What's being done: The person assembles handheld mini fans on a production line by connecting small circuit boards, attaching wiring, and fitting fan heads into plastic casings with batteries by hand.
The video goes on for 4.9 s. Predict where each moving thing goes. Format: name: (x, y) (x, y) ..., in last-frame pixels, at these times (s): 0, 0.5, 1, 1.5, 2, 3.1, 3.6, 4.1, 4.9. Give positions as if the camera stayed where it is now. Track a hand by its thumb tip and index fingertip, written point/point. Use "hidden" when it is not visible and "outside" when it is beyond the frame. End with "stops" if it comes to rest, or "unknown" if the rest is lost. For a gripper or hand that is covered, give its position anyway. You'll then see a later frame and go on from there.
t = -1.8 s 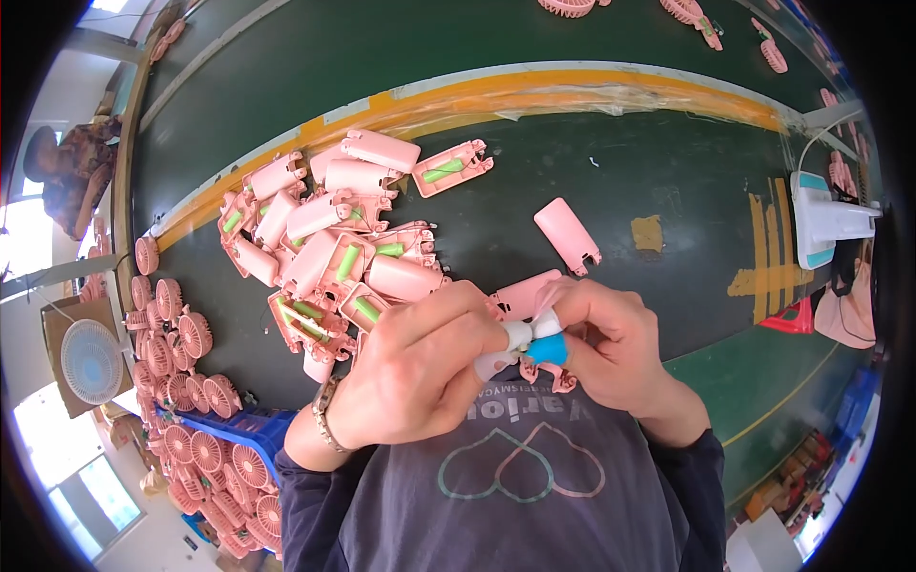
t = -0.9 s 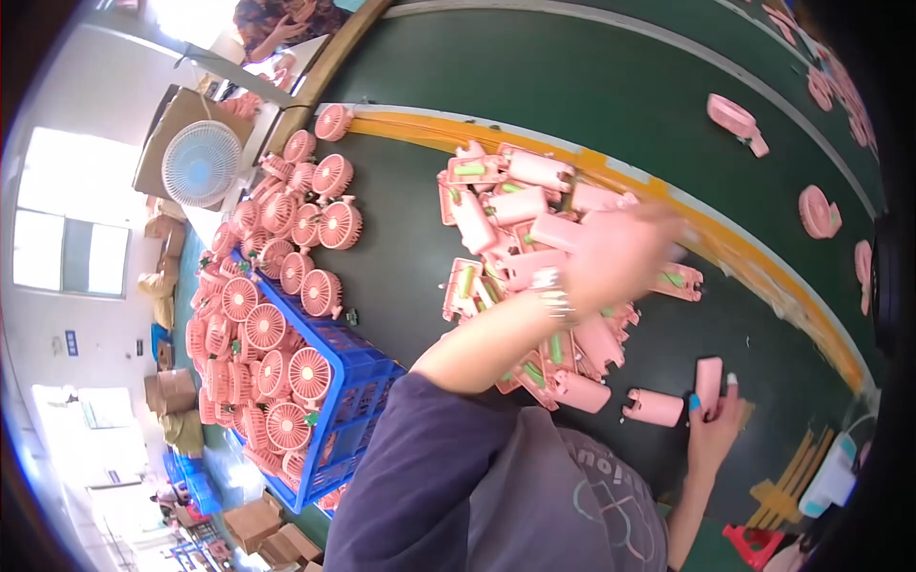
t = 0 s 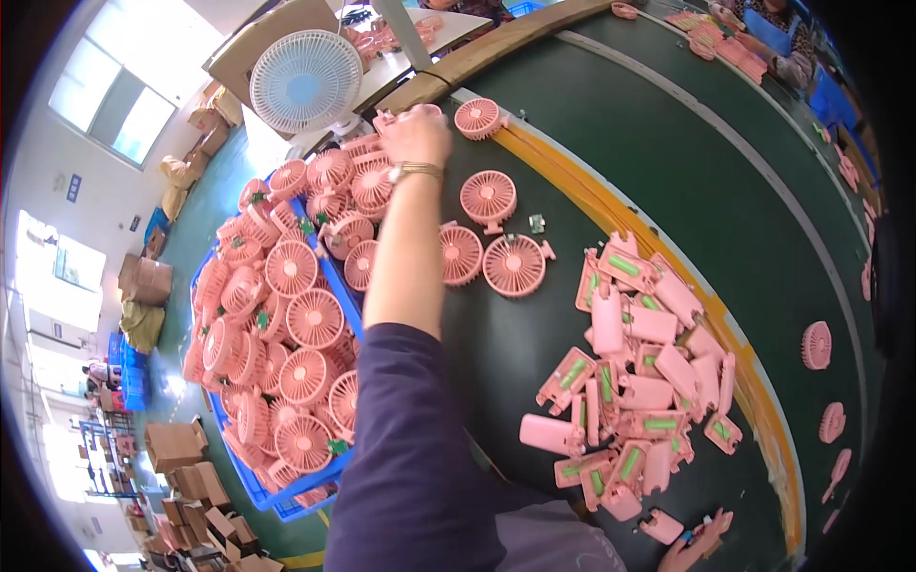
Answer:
pink fan head: (364, 267) (364, 267) (364, 267) (364, 267) (364, 267) (364, 267) (452, 366) (464, 363) (674, 484)
pink battery casing: hidden hidden hidden hidden hidden hidden (708, 550) (706, 541) (724, 562)
pink fan head: hidden (421, 177) (518, 217) (574, 216) stops
pink fan head: hidden hidden (490, 177) (543, 173) stops
left hand: (430, 119)/(417, 117) (375, 141)/(351, 137) (436, 183)/(412, 174) (340, 165)/(315, 154) (342, 173)/(321, 160) (338, 207)/(304, 194) (453, 385)/(475, 357) (487, 400)/(505, 385) (654, 538)/(699, 489)
right hand: (693, 525)/(721, 508) (700, 528)/(725, 511) (705, 524)/(724, 510) (702, 523)/(718, 512) (700, 529)/(721, 522) (699, 524)/(718, 515) (693, 544)/(704, 529) (715, 533)/(724, 519) (731, 537)/(722, 543)

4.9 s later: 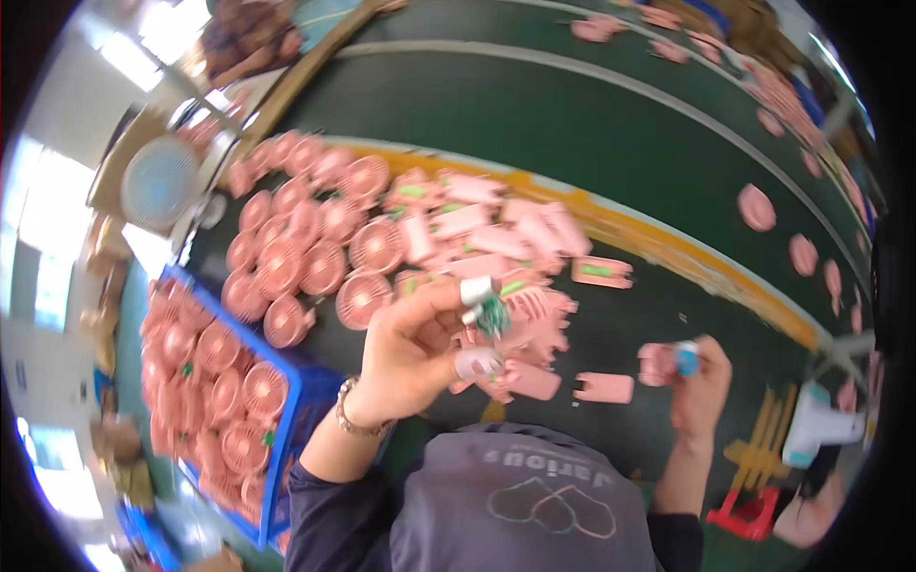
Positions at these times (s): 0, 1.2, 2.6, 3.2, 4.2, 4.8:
pink fan head: (527, 317) (670, 357) (614, 347) (605, 381) (721, 206) (721, 206)
pink battery casing: (658, 363) (706, 358) (698, 338) (631, 332) (703, 220) (703, 220)
pink fan head: (365, 177) (365, 177) (365, 177) (365, 177) (369, 174) (482, 232)
pink battery casing: (603, 272) (603, 272) (603, 272) (603, 272) (603, 265) (631, 317)
left hand: (487, 356)/(484, 283) (618, 358)/(645, 344) (591, 353)/(605, 337) (589, 362)/(592, 351) (376, 195)/(372, 189) (416, 191)/(411, 162)
right hand: (680, 348)/(679, 362) (650, 384)/(672, 380) (624, 376)/(638, 364) (632, 348)/(632, 349) (607, 296)/(616, 269) (629, 356)/(620, 318)

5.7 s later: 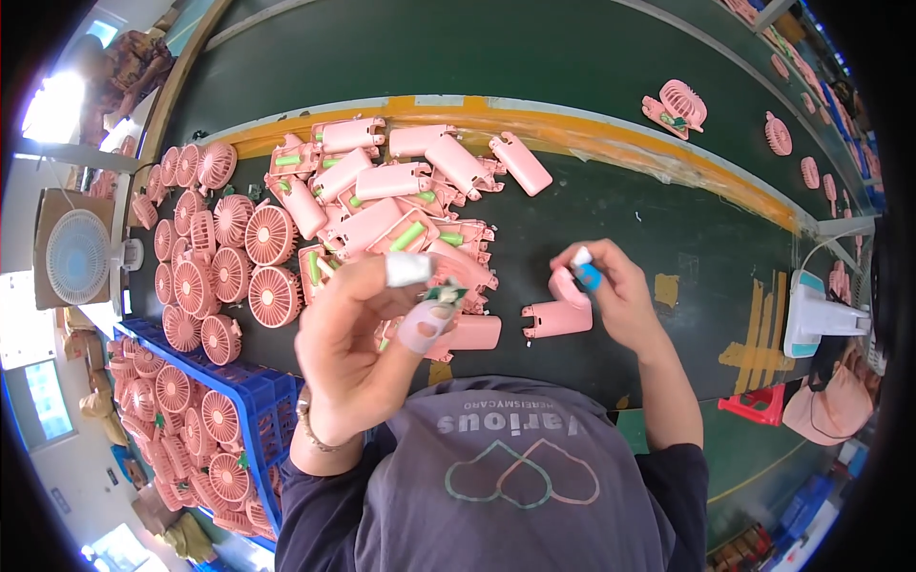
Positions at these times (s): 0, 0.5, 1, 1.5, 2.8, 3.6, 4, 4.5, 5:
pink fan head: (455, 272) (497, 286) (493, 279) (541, 292) (487, 38) (672, 88) stops
pink battery casing: (568, 286) (559, 351) (542, 363) (565, 350) (533, 19) (716, 114) stops
pink fan head: (270, 235) (270, 235) (270, 235) (270, 235) (270, 235) (270, 235) (240, 134) (544, 290) (548, 256)
pink battery casing: (521, 162) (521, 162) (521, 162) (521, 162) (525, 177) (616, 223) (604, 209) (624, 314) (628, 358)
left hand: (434, 313)/(429, 277) (531, 334)/(538, 295) (505, 327)/(517, 297) (516, 332)/(518, 295) (546, 62)/(547, 47) (227, 185)/(228, 176) (182, 139)/(187, 118) (594, 286)/(606, 225) (590, 323)/(627, 296)
right hand: (575, 274)/(569, 268) (574, 324)/(568, 305) (548, 336)/(549, 313) (554, 326)/(559, 313) (531, 184)/(534, 157) (624, 239)/(636, 207) (620, 203)/(614, 188) (641, 315)/(636, 291) (646, 328)/(643, 323)

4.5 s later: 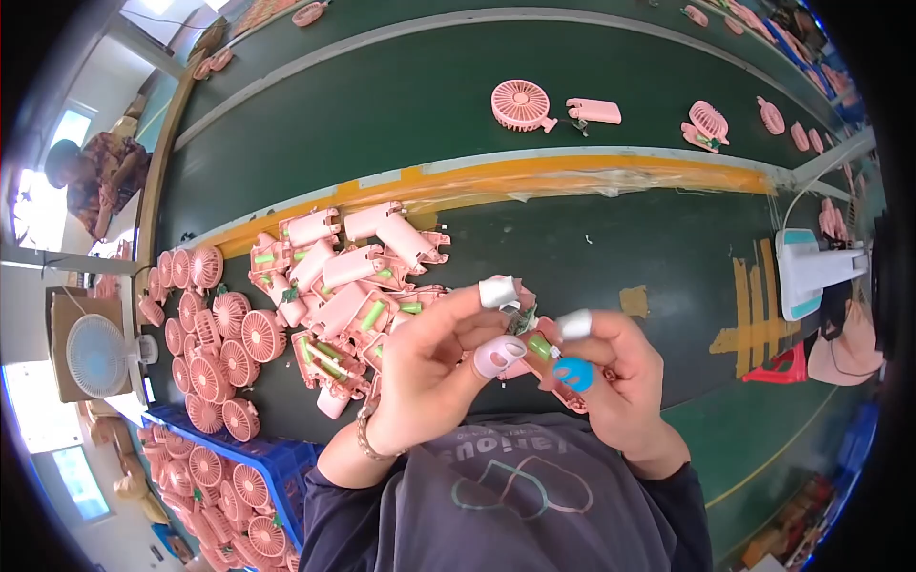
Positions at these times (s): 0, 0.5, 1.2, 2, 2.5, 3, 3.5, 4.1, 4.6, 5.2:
pink fan head: (494, 343) (488, 316) (517, 335) (498, 324) (478, 336) (522, 241) (658, 72) stops
pink battery casing: (551, 362) (561, 405) (546, 410) (548, 334) (526, 350) (546, 202) (586, 103) stops
pink fan head: (262, 335) (262, 335) (262, 335) (262, 335) (262, 335) (262, 335) (260, 334) (278, 320) (465, 357) (491, 345)
pink battery casing: (527, 358) (527, 358) (527, 358) (527, 358) (527, 358) (527, 358) (527, 358) (545, 350) (537, 335) (534, 376)
left hand: (506, 349)/(508, 293) (515, 377)/(537, 353) (512, 380)/(525, 363) (509, 365)/(513, 338) (478, 366)/(483, 354) (322, 300)/(307, 278) (301, 310)/(293, 288) (189, 353)/(190, 319) (435, 352)/(435, 334) (492, 373)/(491, 347)
right hand: (567, 360)/(560, 340) (568, 374)/(569, 368) (546, 384)/(546, 376) (549, 354)/(552, 348) (518, 356)/(529, 350) (546, 176)/(545, 177) (527, 234)/(523, 212) (558, 340)/(551, 321) (543, 336)/(539, 323) (527, 381)/(522, 370)

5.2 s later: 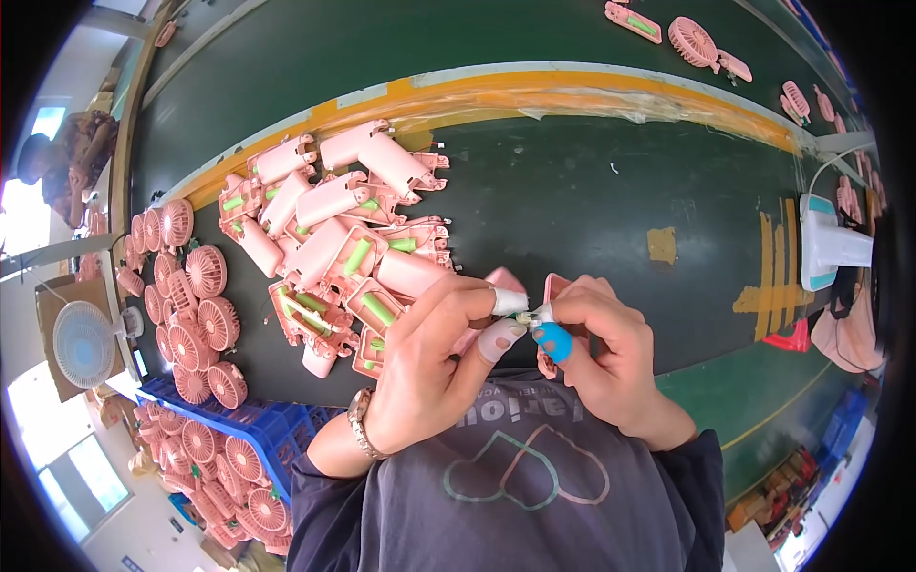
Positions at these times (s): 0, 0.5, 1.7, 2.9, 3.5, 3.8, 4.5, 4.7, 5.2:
pink fan head: (499, 289) (473, 322) (479, 292) outside stops
pink battery casing: (552, 329) (554, 298) (531, 290) (562, 2) stops
pink fan head: hidden hidden (218, 314) (251, 287) (244, 316) (212, 277) (473, 345) (519, 276) (505, 317)
pink battery casing: (395, 164) (395, 164) (395, 164) (422, 128) (608, 235) (597, 244) (572, 393) (574, 383) (572, 374)
left hand: (506, 330)/(504, 298) (494, 328)/(502, 309) (478, 347)/(482, 332) (253, 252)/(241, 238) (197, 287)/(183, 278) (146, 321)/(137, 288) (521, 366)/(521, 317) (509, 357)/(508, 317) (513, 354)/(523, 315)
right hand: (548, 339)/(543, 327) (546, 336)/(545, 324) (535, 331)/(540, 322) (438, 143)/(435, 95) (639, 243)/(628, 215) (629, 273)/(613, 242) (584, 365)/(566, 349) (584, 356)/(569, 334) (574, 354)/(565, 346)

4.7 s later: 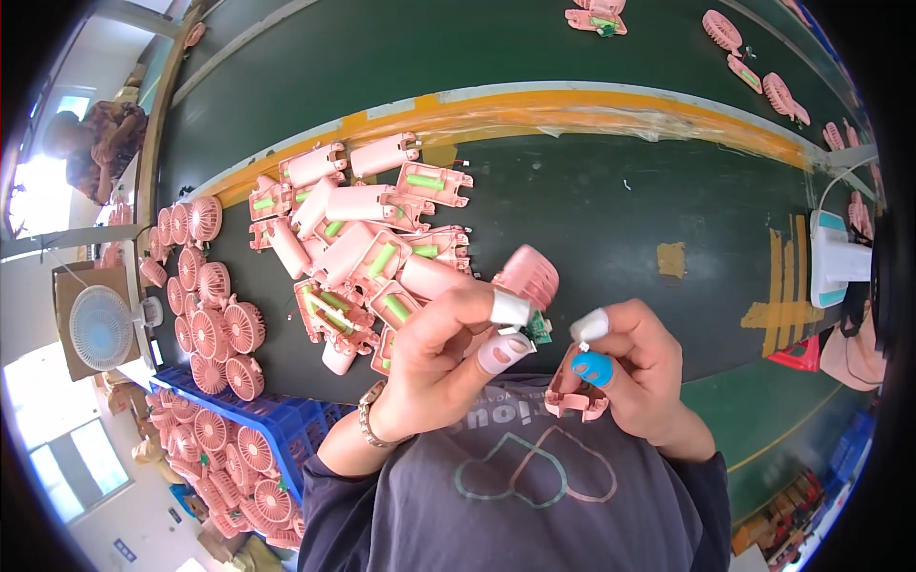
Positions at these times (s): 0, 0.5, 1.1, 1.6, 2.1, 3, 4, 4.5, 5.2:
pink fan head: (525, 279) (514, 316) (510, 300) (526, 306) (526, 297) (544, 187) outside stops
pink battery casing: (577, 383) (576, 374) (558, 368) (616, 285) (632, 284) (667, 123) (580, 28) stops
pink fan head: (205, 219) (205, 219) (205, 219) (205, 219) (205, 219) (205, 219) (211, 188) (555, 197) (524, 218)
pink battery casing: (434, 183) (434, 183) (434, 183) (434, 183) (434, 183) (434, 183) (537, 225) (570, 276) (572, 285)
left hand: (515, 355)/(515, 317) (520, 353)/(530, 316) (507, 334)/(524, 318) (503, 326)/(510, 295) (511, 336)/(517, 311) (280, 179)/(285, 149) (201, 225)/(190, 190) (528, 228)/(511, 178) (541, 292)/(545, 248)
right hand: (586, 356)/(573, 336) (577, 354)/(569, 347) (559, 343)/(561, 334) (533, 338)/(564, 316) (547, 322)/(561, 315) (590, 134)/(583, 118) (558, 220)/(574, 196) (590, 289)/(585, 279) (575, 270)/(569, 249)

